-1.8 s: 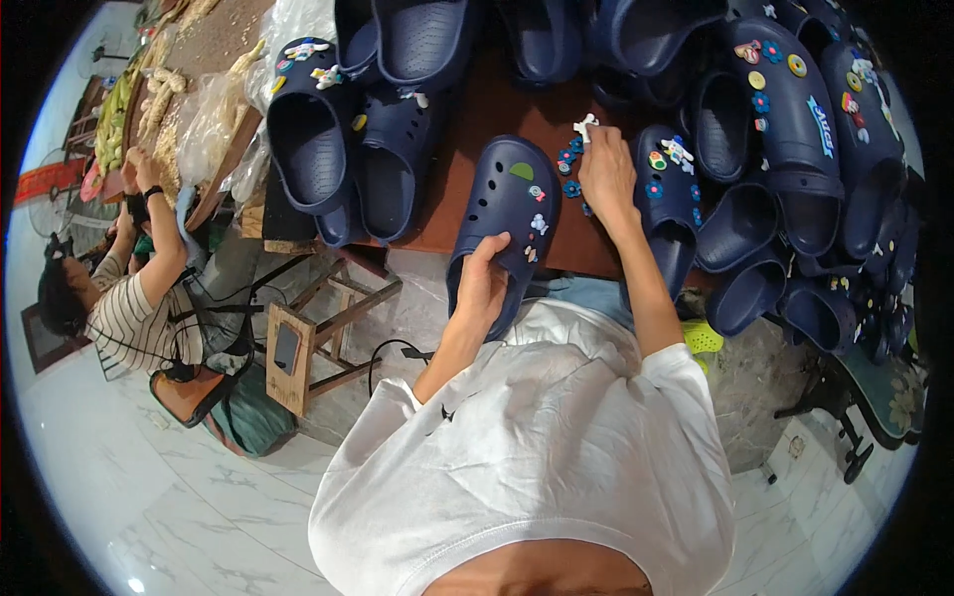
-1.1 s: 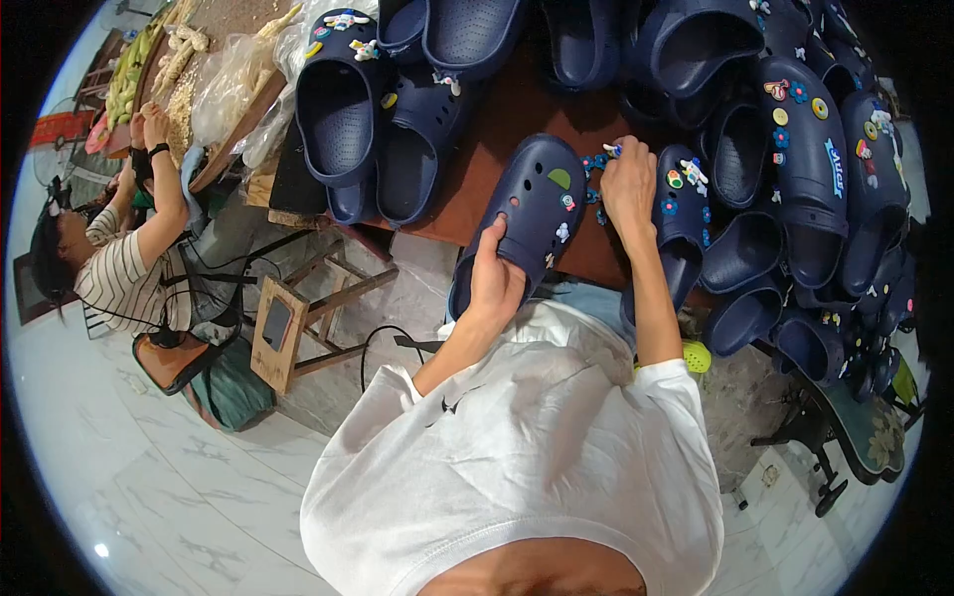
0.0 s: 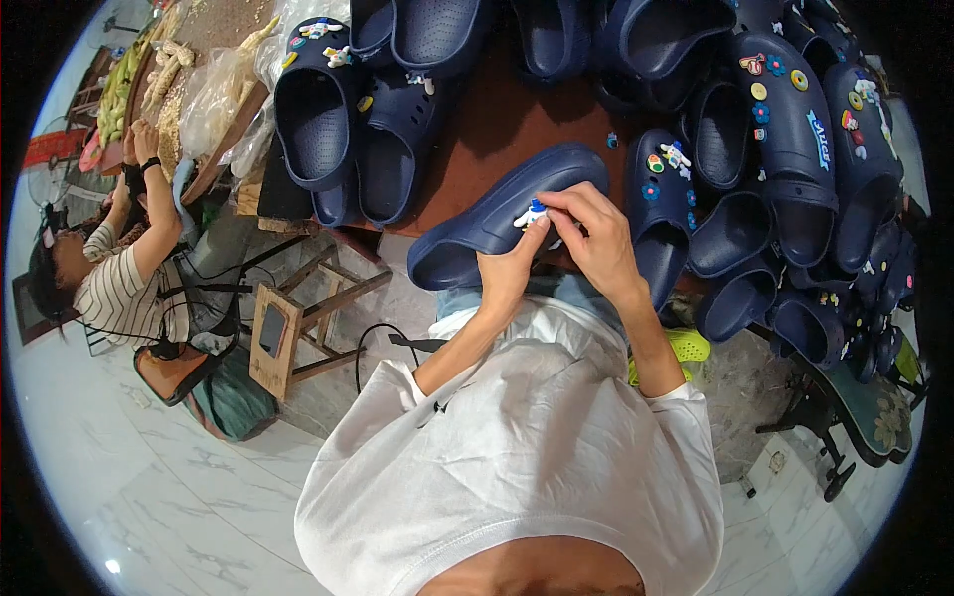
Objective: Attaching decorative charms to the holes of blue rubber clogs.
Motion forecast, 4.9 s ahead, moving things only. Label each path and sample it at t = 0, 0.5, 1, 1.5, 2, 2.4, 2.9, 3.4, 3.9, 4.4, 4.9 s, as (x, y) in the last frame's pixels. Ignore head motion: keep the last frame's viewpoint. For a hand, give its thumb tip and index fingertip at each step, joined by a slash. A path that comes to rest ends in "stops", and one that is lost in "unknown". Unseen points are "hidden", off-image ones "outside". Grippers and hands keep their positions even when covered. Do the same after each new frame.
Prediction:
navy clog with green charm: (504, 221) (505, 217) (518, 220) (505, 222) (498, 215) (509, 217) (505, 226) (488, 240) (487, 240) (512, 240) (508, 239)
white bunny charm: (531, 215) (533, 206) (535, 203) (486, 206) (478, 200) (494, 200) (524, 213) (537, 228) (544, 233) (521, 217) (526, 215)
small pink and blue charm: (583, 204) (583, 204) (583, 204) (583, 204) (583, 204) (586, 207) (564, 185) (575, 205) (574, 212) (563, 197) (568, 194)
left hand: (542, 220)/(534, 203) (538, 213)/(529, 200) (501, 206)/(522, 203) (466, 218)/(488, 208) (458, 210)/(481, 199) (481, 217)/(502, 200) (527, 254)/(527, 218) (530, 271)/(534, 236) (528, 277)/(531, 237) (514, 255)/(525, 231) (522, 257)/(531, 226)
right hand: (556, 213)/(546, 195) (562, 215)/(557, 194) (554, 233)/(559, 214) (572, 224)/(571, 209) (583, 218)/(592, 197) (588, 208)/(592, 199) (574, 189)/(570, 177) (581, 206)/(586, 190) (578, 211)/(576, 166) (570, 201)/(571, 175) (556, 220)/(553, 205)

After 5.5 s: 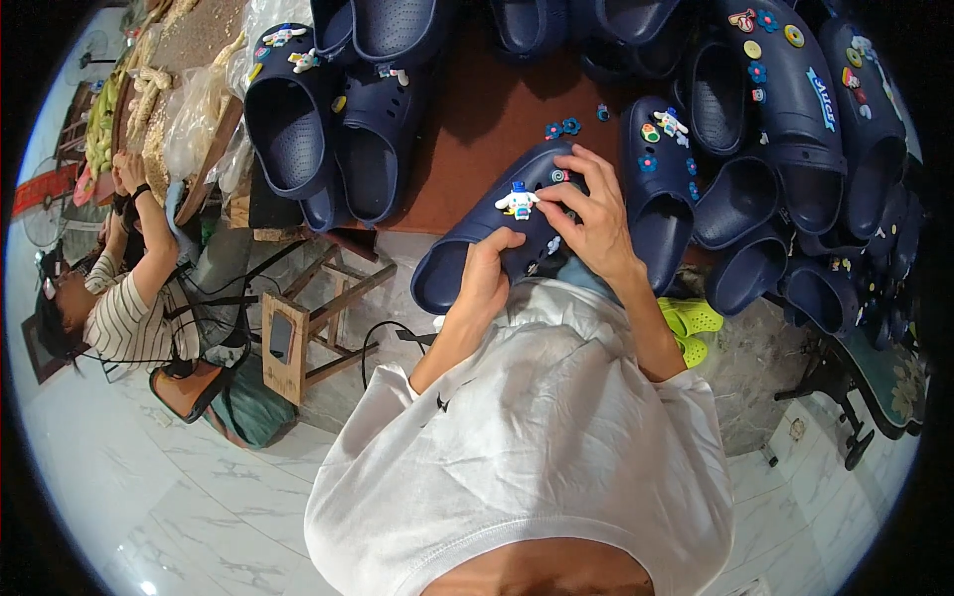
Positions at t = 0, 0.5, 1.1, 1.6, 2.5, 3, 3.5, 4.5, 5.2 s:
white bunny charm: (517, 200) (518, 202) (486, 195) (480, 191) (489, 188) (486, 182) (485, 184) (486, 183) (479, 194)
small pink and blue charm: (559, 176) (557, 177) (520, 163) (509, 156) (518, 154) (510, 145) (510, 148) (510, 145) (502, 153)
small pink and blue charm: (578, 159) (578, 159) (578, 159) (579, 168) (578, 179) (537, 227) (534, 229) (535, 226) (529, 234)
left hand: (519, 239)/(527, 211) (517, 233)/(528, 211) (485, 219)/(496, 199) (481, 213)/(491, 195) (498, 212)/(507, 196) (506, 223)/(513, 211) (535, 238)/(521, 215) (524, 226)/(518, 211) (472, 215)/(489, 195)
right hand: (547, 206)/(548, 196) (545, 213)/(548, 197) (596, 197)/(593, 167) (589, 178)/(585, 164) (586, 186)/(586, 174) (543, 231)/(538, 224) (539, 231)/(538, 232) (575, 207)/(575, 199) (593, 151)/(592, 125)

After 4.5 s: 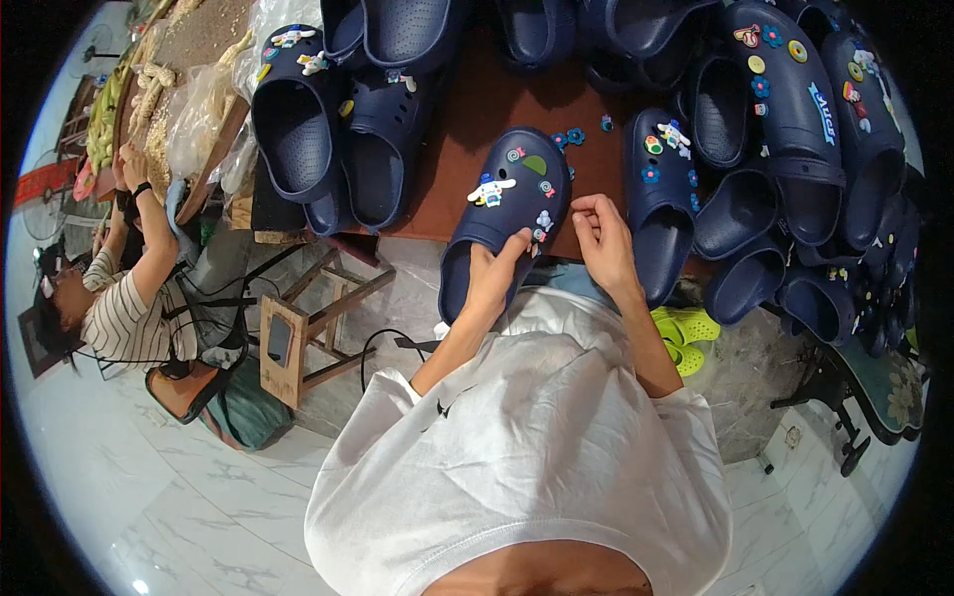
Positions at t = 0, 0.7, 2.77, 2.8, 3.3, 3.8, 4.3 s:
navy clog with green charm: (507, 221) (506, 219) (505, 243) (505, 243) (508, 240) (499, 244) (506, 250)
white bunny charm: (490, 191) (484, 201) (530, 207) (530, 207) (539, 210) (539, 215) (532, 218)
small pink and blue charm: (516, 153) (507, 162) hidden hidden (579, 195) hidden hidden
small pink and blue charm: (538, 234) (532, 242) (545, 269) (545, 268) (545, 272) (539, 275) (537, 281)
small pink and blue charm: (607, 122) (607, 122) (555, 199) (555, 198) (561, 205) (561, 209) (560, 214)
left hand: (528, 234)/(521, 219) (477, 222)/(494, 203) (517, 224)/(528, 218) (518, 224)/(528, 218) (526, 232)/(529, 219) (526, 236)/(526, 220) (514, 237)/(519, 229)
right hand: (577, 216)/(578, 208) (597, 161)/(596, 135) (563, 197)/(566, 190) (564, 198)/(566, 191) (568, 208)/(563, 169) (561, 211)/(556, 177) (565, 219)/(560, 193)

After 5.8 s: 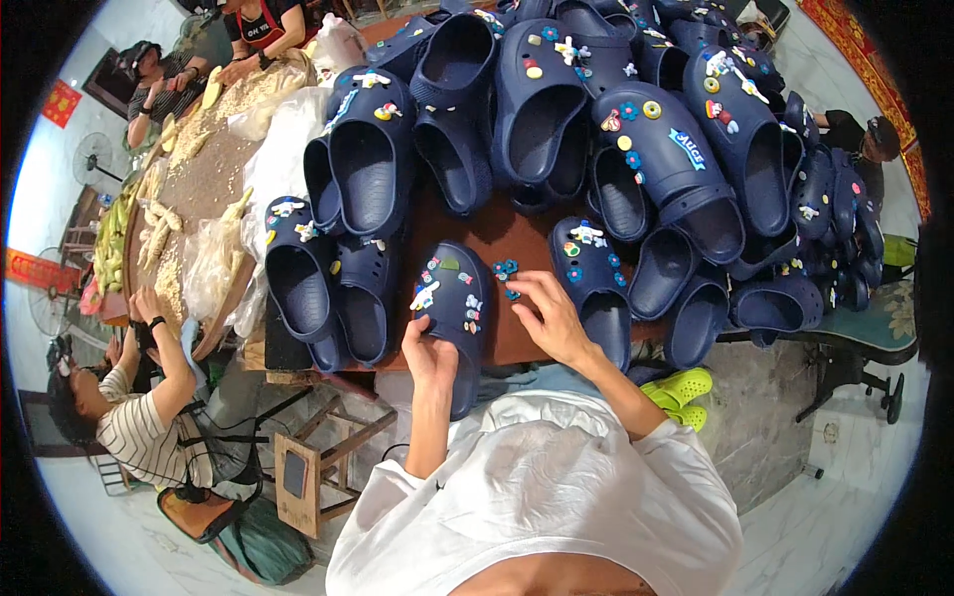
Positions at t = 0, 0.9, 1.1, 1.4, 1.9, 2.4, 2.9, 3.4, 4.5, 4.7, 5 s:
navy clog with green charm: (450, 317) (438, 310) (453, 301) (432, 318) (437, 312) (396, 335) (383, 334) (411, 329) (499, 280) (588, 261) (748, 271)
white bunny charm: (425, 295) (413, 287) (430, 274) (410, 291) (419, 282) (369, 324) (345, 333) (369, 323) (447, 279) (546, 247) (760, 217)
small pink and blue charm: (434, 264) (421, 258) (439, 246) (414, 263) (425, 254) (372, 286) (344, 291) (370, 281) (456, 218) (577, 186) (786, 189)
small pink and blue charm: (471, 314) (459, 303) (477, 293) (457, 306) (466, 300) (428, 342) (402, 351) (415, 351) (526, 311) (617, 308) (787, 285)
small pink and blue charm: (426, 276) (414, 270) (433, 257) (410, 274) (419, 267) (368, 303) (342, 310) (369, 300) (448, 241) (558, 211) (772, 197)
plain navy clog: (775, 305) (775, 305) (791, 317) (788, 326) (654, 293) (501, 334) (459, 334) (457, 305) stops
left hand: (425, 316)/(433, 298) (428, 331)/(417, 317) (434, 325)/(426, 308) (438, 327)/(433, 311) (450, 311)/(447, 302) (406, 361)/(396, 343) (372, 371)/(371, 359) (386, 364)/(395, 348) (483, 363)/(475, 334) (519, 375)/(522, 348) (488, 339)/(489, 317)
right hand: (519, 309)/(513, 287) (753, 306)/(740, 314) (766, 317)/(755, 322) (768, 327)/(759, 327) (645, 358)/(647, 342) (544, 361)/(551, 338) (491, 360)/(499, 339) (453, 352)/(475, 334) (500, 393)/(515, 353) (574, 385)/(600, 346) (712, 363)/(722, 336)

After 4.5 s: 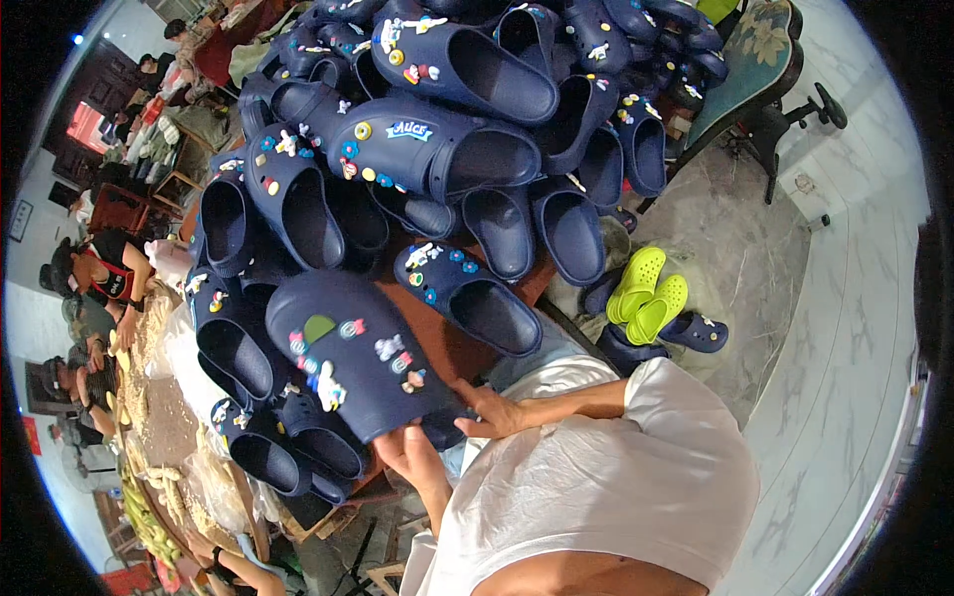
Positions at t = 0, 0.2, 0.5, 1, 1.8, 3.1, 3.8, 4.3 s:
navy clog with green charm: (362, 358) (431, 278) (570, 159) (623, 64) (590, 48) hidden hidden hidden
white bunny charm: (326, 387) (390, 297) (540, 107) hidden hidden hidden hidden hidden
small pink and blue charm: (297, 343) (374, 234) (541, 63) hidden hidden hidden hidden hidden
small pink and blue charm: (401, 362) (486, 291) (616, 134) hidden hidden hidden hidden hidden
small pink and blue charm: (306, 362) (376, 264) (535, 82) hidden hidden hidden hidden hidden
plain navy clog: (364, 396) (361, 398) (361, 398) (363, 398) (356, 396) (371, 402) (382, 403) (385, 402)
blue flower charm: (408, 344) (408, 344) (408, 344) (408, 344) (408, 344) hidden (418, 352) (396, 371)
left hand: (397, 425)/(380, 407) (433, 412)/(420, 391) (406, 398)/(395, 382) (406, 396)/(393, 381) (409, 396)/(396, 381) (386, 386)/(382, 384) (386, 388)/(398, 402) (391, 389)/(398, 391)
right hand: (458, 426)/(447, 386) (503, 378)/(500, 330) (605, 261)/(601, 228) (665, 116)/(650, 128) (611, 74)/(598, 97) (430, 352)/(411, 337) (419, 360)/(409, 348) (401, 372)/(391, 368)

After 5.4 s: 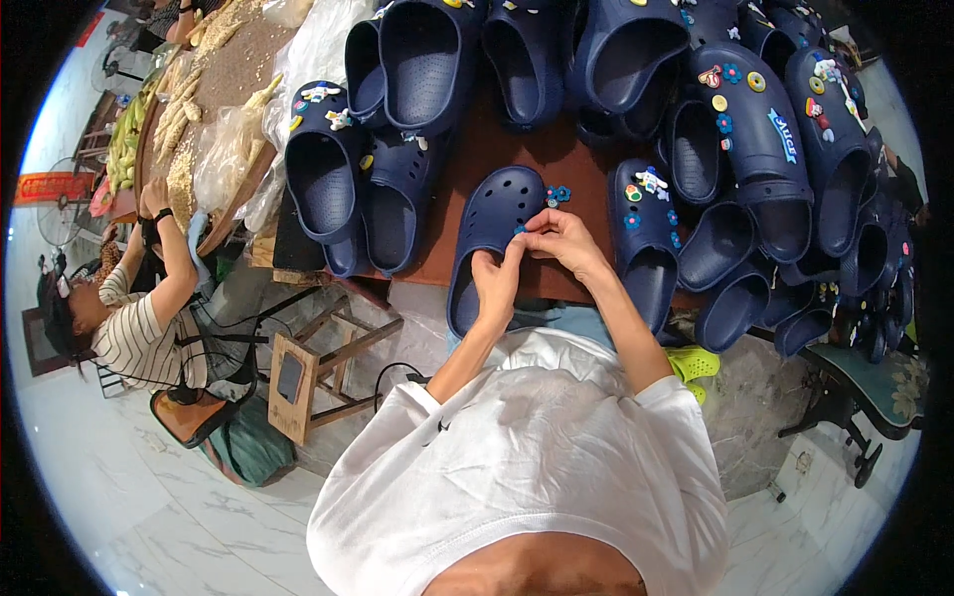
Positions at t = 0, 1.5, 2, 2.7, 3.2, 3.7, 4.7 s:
plain navy clog: (493, 244) (495, 255) (497, 256) (496, 265) (500, 267) stops
blue flower charm: (520, 231) (520, 256) (523, 261) (539, 276) stops
small pink charm: (552, 203) (559, 204) (559, 211) (548, 249) (549, 257) (547, 256) (545, 268)
left hand: (517, 237)/(513, 238) (506, 252)/(509, 244) (507, 264)/(512, 254) (533, 286)/(530, 266) stops
right hand: (523, 237)/(526, 229) (560, 212)/(569, 202) (559, 219)/(565, 213) (552, 250)/(559, 234) (551, 257)/(571, 216) (548, 259)/(568, 211) (549, 269)/(554, 264)

